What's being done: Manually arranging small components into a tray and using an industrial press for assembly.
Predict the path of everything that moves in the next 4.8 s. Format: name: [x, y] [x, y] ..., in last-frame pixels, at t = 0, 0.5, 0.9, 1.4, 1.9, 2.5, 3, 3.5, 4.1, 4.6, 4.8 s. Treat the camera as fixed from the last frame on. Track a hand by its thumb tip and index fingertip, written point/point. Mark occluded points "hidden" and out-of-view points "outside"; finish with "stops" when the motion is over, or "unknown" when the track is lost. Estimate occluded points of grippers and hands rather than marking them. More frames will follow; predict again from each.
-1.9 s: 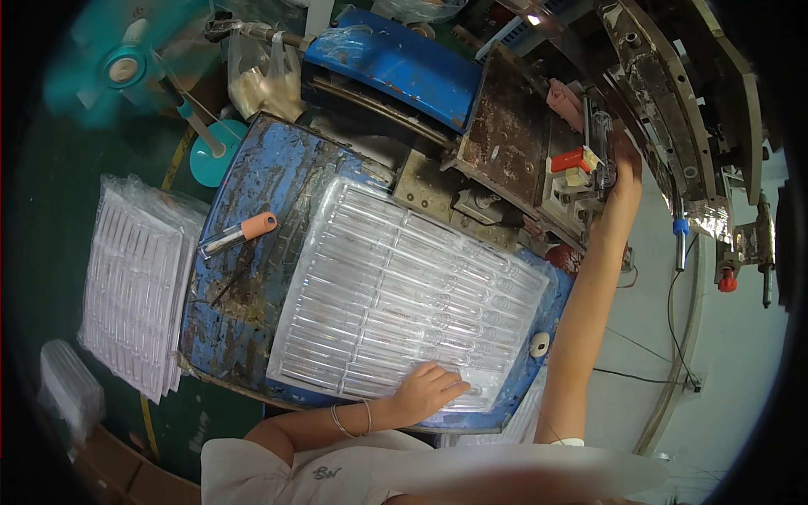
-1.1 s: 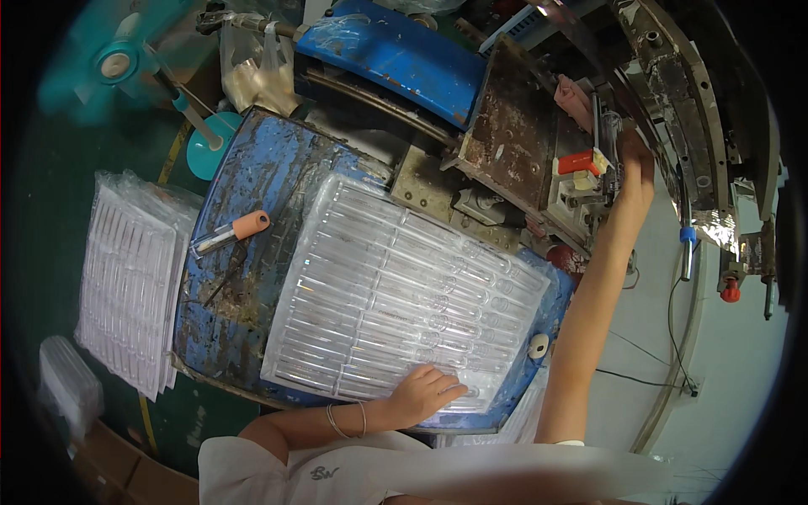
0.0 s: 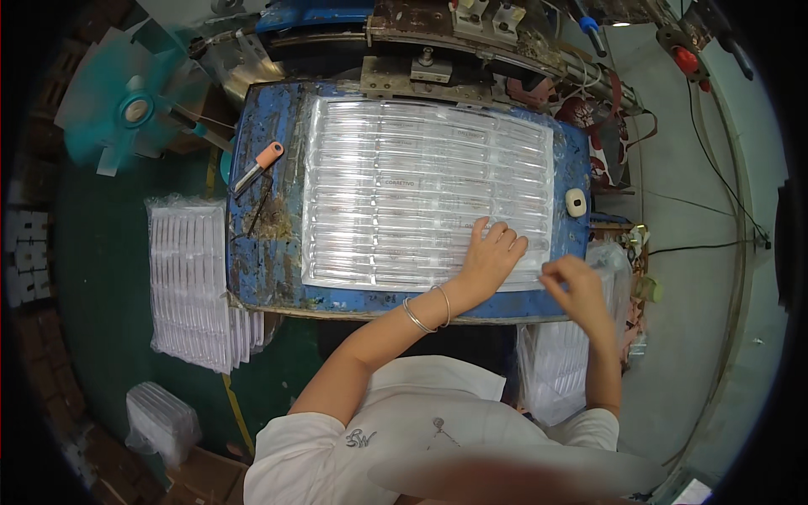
clear plastic tube: hidden hidden hidden outside [515, 258] [509, 265] [509, 263] [510, 262] [509, 272] [516, 271] hidden
clear plastic tube: hidden [526, 275] [562, 244] [604, 67] outside outside outside outside hidden hidden hidden
left hand: [520, 255]/[522, 245] [504, 230]/[512, 203] [493, 78]/[494, 36] [533, 6]/outside [526, 283]/[534, 259] [509, 296]/[513, 275] [507, 293]/[514, 275] [507, 292]/[515, 275] [500, 293]/[509, 276] [508, 285]/[520, 271] [500, 277]/[511, 263]
right hand: [547, 281]/[551, 271] [528, 289]/[528, 272] [574, 252]/[572, 235] [627, 62]/[609, 55] outside outside outside outside [595, 66]/[597, 56] [617, 276]/[617, 269] [595, 269]/[594, 257]

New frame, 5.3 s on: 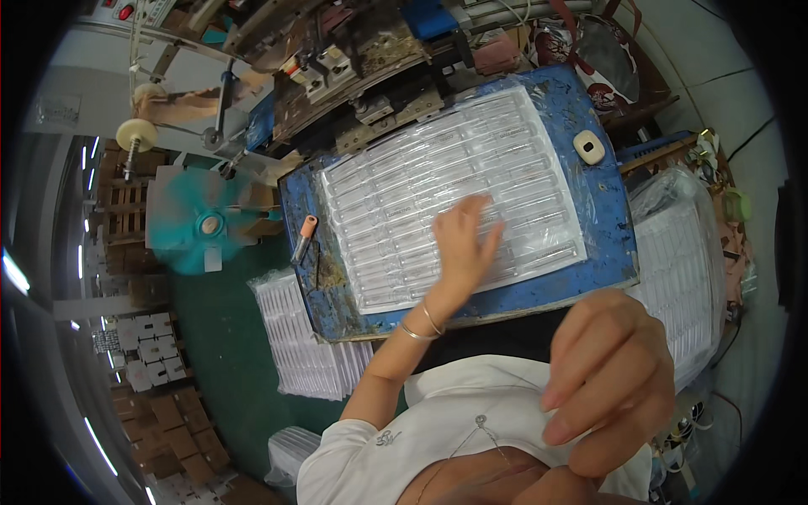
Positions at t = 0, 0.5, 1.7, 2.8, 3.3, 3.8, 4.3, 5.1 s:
clear plastic tube: hidden [338, 15] [539, 249] hidden hidden hidden hidden hidden
left hand: [498, 227]/[486, 198] [374, 40]/[353, 20] [534, 258]/[542, 237] [646, 270]/[655, 248] [636, 246]/[630, 210] [626, 249]/[612, 213] [621, 234]/[605, 229] [634, 245]/[619, 230]
right hand: [543, 450]/[560, 439] [578, 485]/[590, 495] [640, 274]/[631, 261] [683, 356]/[677, 352] [690, 358]/[686, 355] [682, 356]/[690, 362] [702, 349]/[694, 347] [700, 344]/[693, 343]

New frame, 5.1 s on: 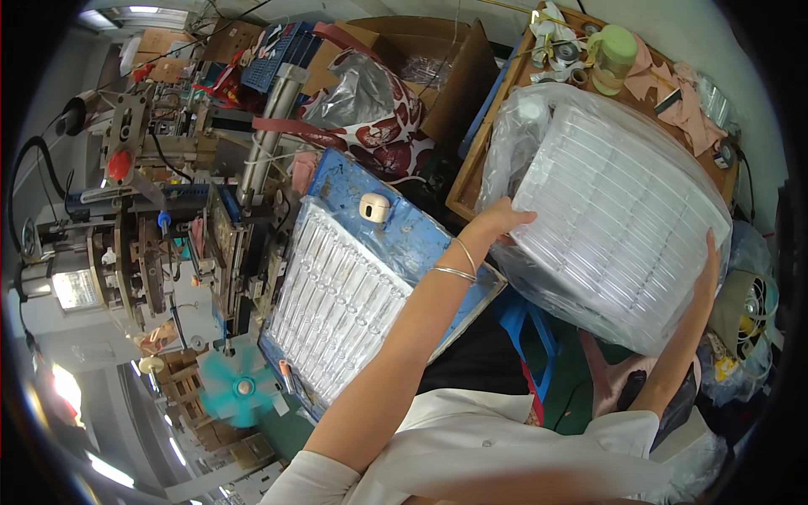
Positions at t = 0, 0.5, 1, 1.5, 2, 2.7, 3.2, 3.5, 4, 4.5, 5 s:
clear plastic tray of tubes: [616, 221] [622, 219] [634, 212] [402, 262] [309, 348] [342, 321] [349, 325] [352, 325] [354, 323] [355, 317] [360, 307]
left hand: [535, 216]/[519, 209] [543, 219]/[529, 211] [513, 226]/[504, 207] [305, 370]/[316, 329] [310, 412]/[316, 400] [330, 392]/[331, 385] [336, 390]/[338, 382] [324, 385]/[327, 375] [307, 361]/[307, 358] [305, 358]/[305, 356] [305, 354]/[307, 350]
right hand: [711, 232]/[707, 231] [719, 233]/[716, 229] [767, 226]/[755, 211] [658, 60]/[611, 60] [288, 215]/[307, 207] [366, 202]/[382, 195] [409, 250]/[414, 251] [408, 233]/[416, 222] [390, 219]/[397, 215] [378, 209]/[386, 208] [384, 202]/[392, 196]

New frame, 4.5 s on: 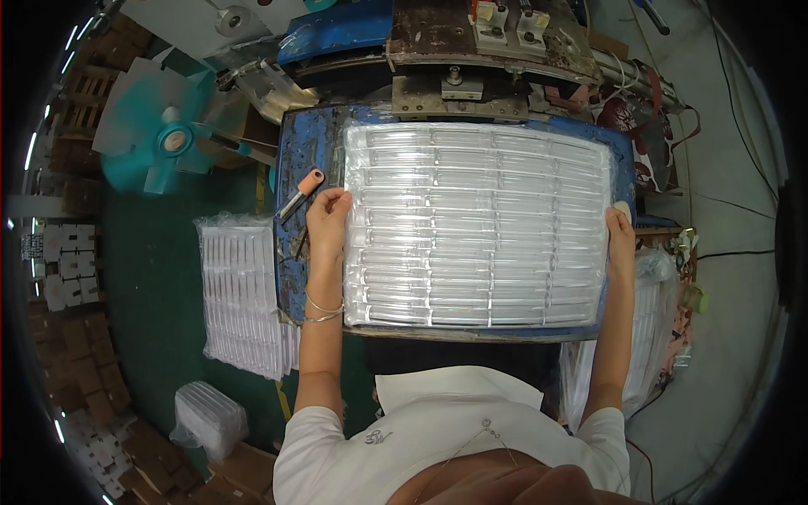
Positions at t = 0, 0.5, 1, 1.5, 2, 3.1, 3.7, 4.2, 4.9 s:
clear plastic tube: hidden hidden hidden [418, 125] [393, 126] [501, 209] [505, 328] [504, 295] [497, 218]
left hand: [348, 197]/[346, 193] [350, 192]/[351, 188] [358, 191]/[358, 185] [369, 186]/[369, 182] [367, 191]/[369, 189] [363, 194]/[364, 192] [360, 193]/[362, 190] [359, 199]/[343, 187] [482, 240]/[481, 208]
right hand: [611, 211]/[602, 209] [611, 210]/[604, 205] [612, 201]/[608, 200] [427, 135]/[424, 119] [416, 136]/[413, 119] [496, 227]/[498, 218] [520, 348]/[515, 328] [502, 338]/[478, 321] [527, 241]/[534, 199]

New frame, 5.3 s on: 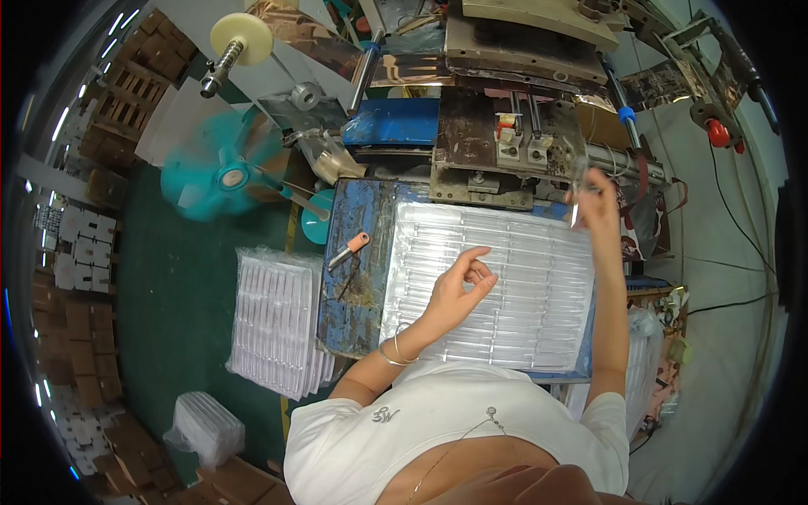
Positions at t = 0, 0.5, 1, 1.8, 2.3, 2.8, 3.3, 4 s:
clear plastic tube: [578, 194] [527, 117] [528, 113] [528, 114] [527, 115] [527, 112] [532, 117] hidden
left hand: [495, 282]/[491, 257] [508, 315]/[513, 289] unknown
right hand: [576, 198]/[578, 178] [532, 98]/[541, 100] [539, 95]/[542, 92] [537, 94]/[542, 91] [536, 96]/[543, 92] [537, 96]/[542, 93] [562, 173]/[566, 163] [485, 233]/[489, 212]

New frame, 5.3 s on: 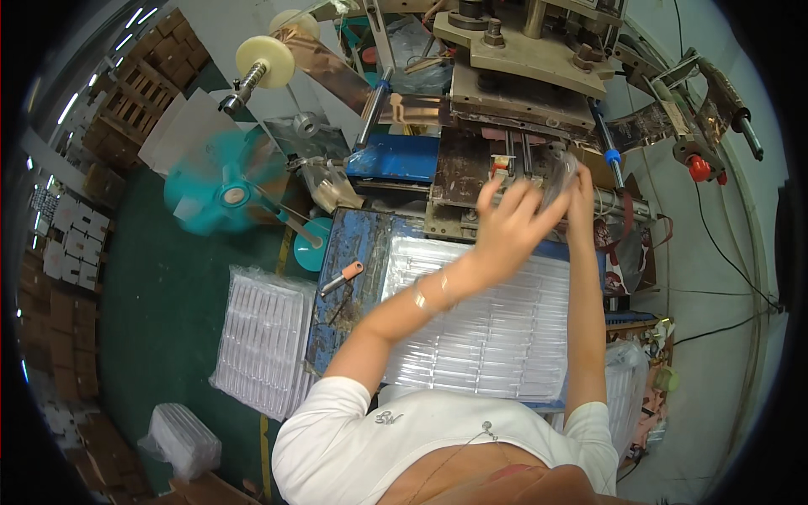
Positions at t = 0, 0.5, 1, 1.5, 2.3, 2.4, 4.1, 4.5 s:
clear plastic tube: [557, 184] [479, 363] [471, 364] [468, 375] [420, 241] [421, 241] hidden hidden
clear plastic tube: [574, 169] [527, 164] [527, 161] [527, 162] hidden hidden [498, 312] [478, 313]
clear plastic tube: hidden hidden hidden hidden [453, 256] [455, 258] [529, 162] [527, 163]
left hand: [539, 216]/[559, 199] [481, 351]/[482, 343] [474, 342]/[488, 348] [482, 360]/[492, 363] [432, 256]/[435, 242] [430, 256]/[434, 243] [489, 314]/[486, 300] [486, 319]/[487, 307]
right hand: [568, 169]/[566, 164] [528, 144]/[533, 139] [531, 142]/[534, 137] [528, 142]/[535, 138] [441, 284]/[445, 259] [438, 286]/[443, 259] [531, 153]/[539, 152] [532, 148]/[533, 147]

